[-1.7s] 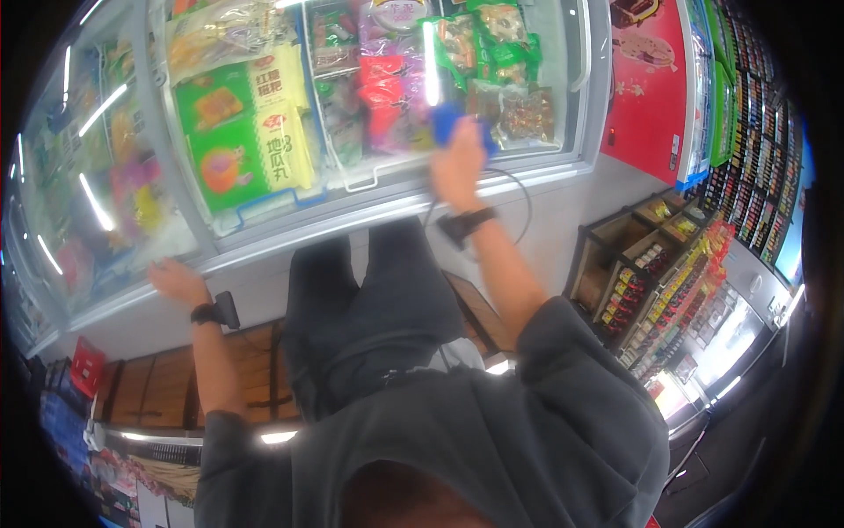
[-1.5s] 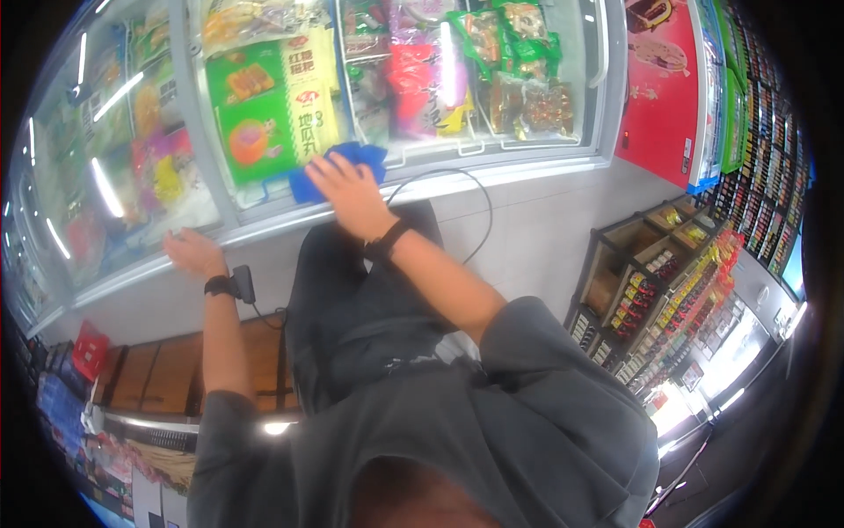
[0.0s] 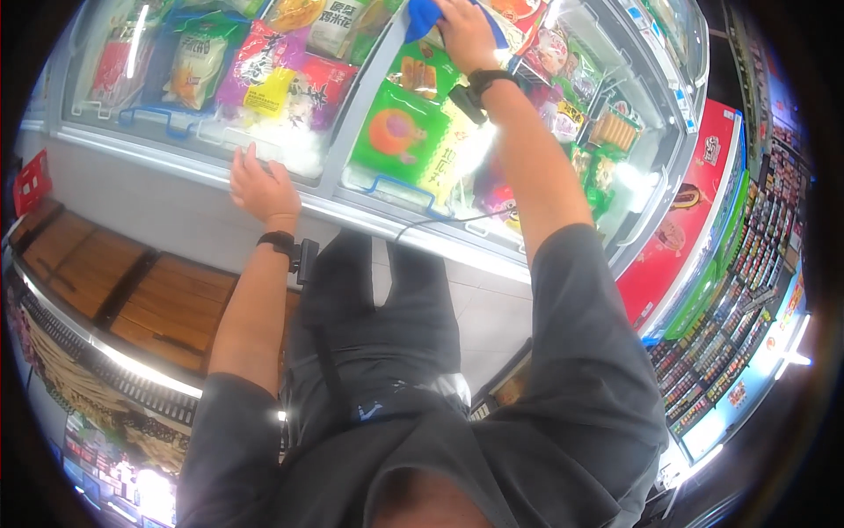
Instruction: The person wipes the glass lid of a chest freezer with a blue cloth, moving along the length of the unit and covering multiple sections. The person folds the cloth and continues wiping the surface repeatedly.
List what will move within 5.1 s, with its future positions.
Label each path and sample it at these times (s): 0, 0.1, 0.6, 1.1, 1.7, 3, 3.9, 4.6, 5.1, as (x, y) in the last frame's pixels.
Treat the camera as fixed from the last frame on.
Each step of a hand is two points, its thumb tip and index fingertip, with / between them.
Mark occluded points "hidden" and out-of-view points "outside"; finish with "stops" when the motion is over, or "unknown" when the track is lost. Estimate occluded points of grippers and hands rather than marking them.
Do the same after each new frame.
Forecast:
blue cloth: (438, 18) (444, 13) (404, 94) (416, 119) (429, 148) hidden (482, 222) (504, 236) (520, 246)
left hand: (271, 161)/(250, 144) (272, 162)/(251, 144) (270, 169)/(250, 149) (262, 172)/(235, 155) (256, 174)/(232, 157) (248, 174)/(223, 159) (401, 213)/(398, 185) (402, 221)/(398, 187) (404, 221)/(398, 187)
right hand: (435, 25)/outside (438, 20)/outside (419, 105)/(396, 95) outside (457, 160)/(431, 156) outside (493, 237)/(471, 228) (597, 21)/(600, 2) (524, 268)/(507, 262)

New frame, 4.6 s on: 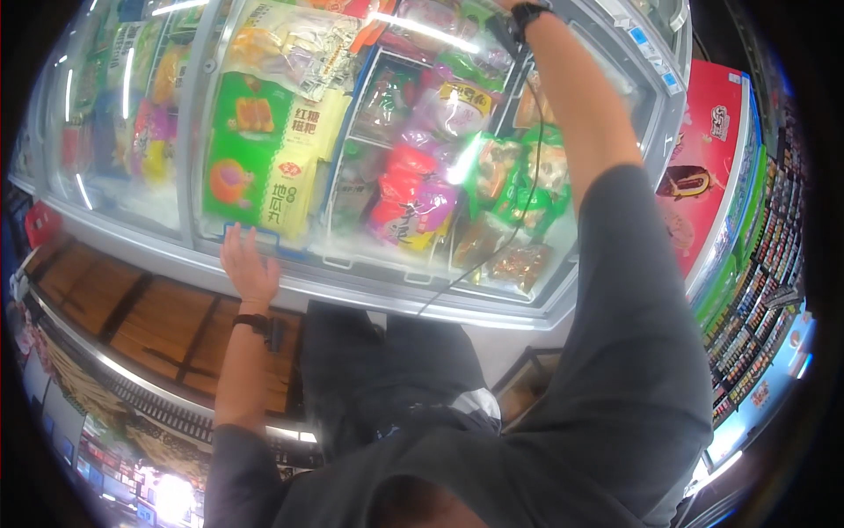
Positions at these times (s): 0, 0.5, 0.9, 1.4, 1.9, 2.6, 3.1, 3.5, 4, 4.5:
blue cloth: (388, 264) (414, 273) (516, 21) (497, 98) (463, 203) (529, 144) (490, 234) (510, 235) (533, 236) (560, 231)
right hand: outside (423, 298)/(394, 293) (521, 44)/(514, 16) (494, 124)/(478, 97) (484, 225)/(464, 217) (517, 163)/(514, 135) (497, 254)/(485, 237) (602, 43)/(612, 21) (516, 250)/(531, 226) (538, 236)/(567, 225)

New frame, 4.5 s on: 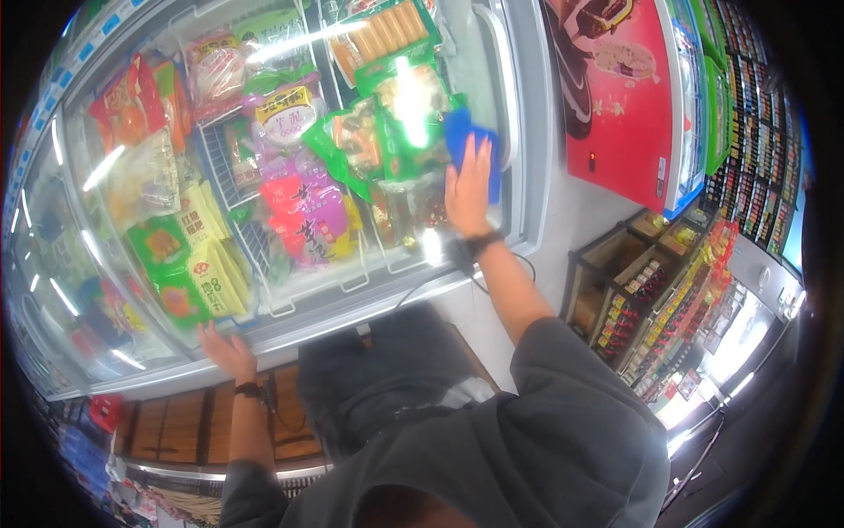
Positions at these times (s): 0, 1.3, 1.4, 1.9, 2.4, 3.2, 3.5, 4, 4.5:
blue cloth: (471, 148) outside outside outside (132, 65) (199, 312) (207, 317) (464, 204) (378, 235)
left hand: (231, 337)/(209, 321) (239, 338)/(215, 324) (239, 338)/(214, 323) (241, 339)/(215, 329) (252, 332)/(226, 322) (236, 351)/(221, 353) (227, 401)/(217, 394) (260, 368)/(260, 360) (279, 392)/(276, 381)
right hand: (451, 168)/(473, 137) outside outside outside (102, 102)/(91, 79) (212, 332)/(191, 328) (225, 334)/(201, 332) (456, 222)/(450, 199) (383, 252)/(368, 237)

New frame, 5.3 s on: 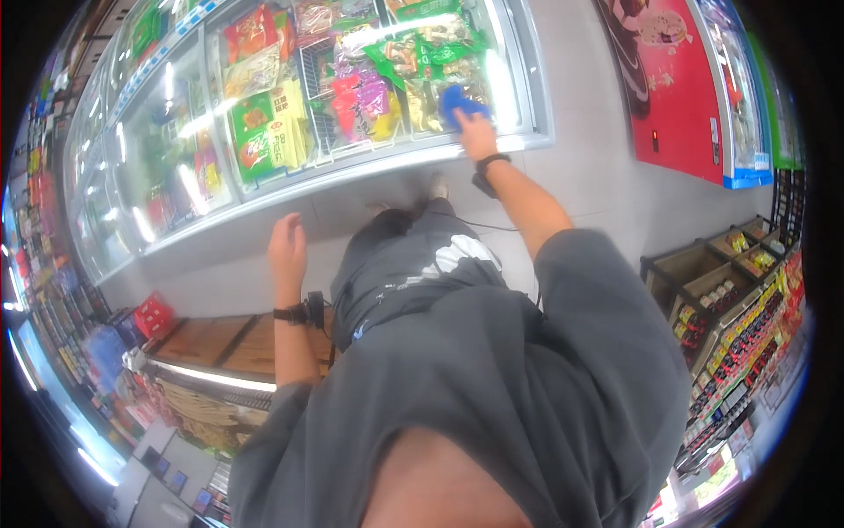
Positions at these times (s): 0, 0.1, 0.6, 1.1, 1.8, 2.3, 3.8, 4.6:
blue cloth: (462, 106) (433, 120) (331, 203) (249, 240) (212, 271) (183, 196) (237, 178) (238, 170)
left hand: (297, 229)/(297, 217) (305, 222)/(304, 209) (307, 189)/(317, 171) (223, 249)/(225, 238) (174, 268)/(184, 260) (181, 220)/(184, 199) (181, 217)/(184, 210) (180, 254)/(182, 248)
right hand: (467, 130)/(455, 111) (443, 138)/(429, 118) (341, 200)/(324, 182) (266, 229)/(264, 215) (222, 250)/(223, 234) (188, 193)/(193, 180) (244, 200)/(240, 193) (237, 191)/(230, 166)

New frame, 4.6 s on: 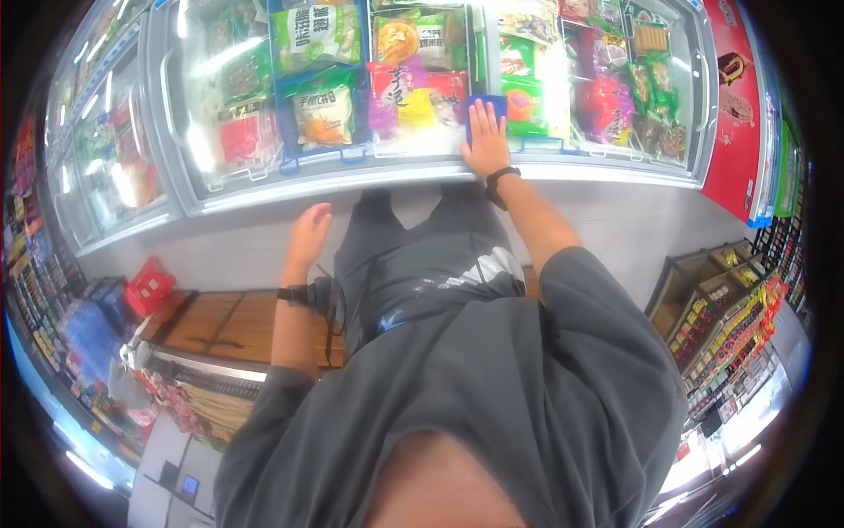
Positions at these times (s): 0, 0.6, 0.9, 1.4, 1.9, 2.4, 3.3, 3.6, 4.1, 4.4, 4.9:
blue cloth: (485, 116) (364, 121) (487, 113) (443, 117) (229, 161) (272, 136) (223, 138) (203, 114) (190, 113) (207, 103) (251, 88)
left hand: (327, 216)/(326, 206) (273, 210)/(274, 200) (276, 200)/(272, 207) (282, 203)/(278, 208) (188, 192)/(181, 186) (180, 182)/(170, 175) stops
right hand: (464, 140)/(473, 106) (344, 150)/(343, 116) (465, 129)/(477, 98) (412, 135)/(432, 104) (220, 185)/(212, 159) (262, 157)/(264, 127) (218, 156)/(208, 133) (208, 139)/(193, 124) (195, 129)/(182, 115) (209, 126)/(201, 103) (240, 112)/(245, 85)

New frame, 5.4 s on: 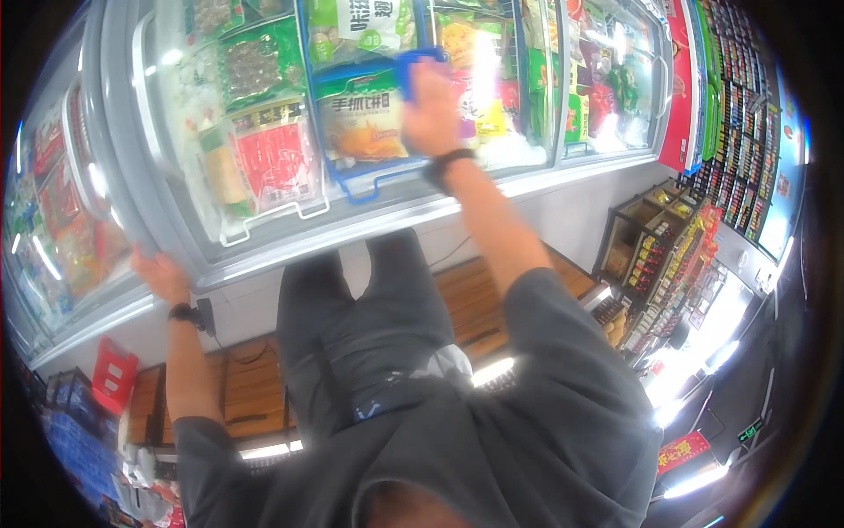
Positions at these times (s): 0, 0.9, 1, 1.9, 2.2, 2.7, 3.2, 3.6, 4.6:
blue cloth: (422, 74) (532, 70) (542, 73) (373, 6) (361, 10) outside (186, 91) (157, 52) (182, 33)
left hand: (157, 254)/(135, 243) (141, 257)/(125, 254) (141, 257)/(124, 254) (147, 255)/(130, 254) (151, 252)/(132, 251) (161, 246)/(140, 250) (174, 243)/(151, 245) (180, 241)/(153, 245) (174, 247)/(151, 248)
right hand: (404, 106)/(416, 68) (513, 88)/(532, 56) (521, 89)/(539, 59) (357, 42)/outside (363, 45)/(355, 9) (380, 23)/outside (199, 139)/(177, 109) (168, 78)/(147, 60) (181, 70)/(170, 38)

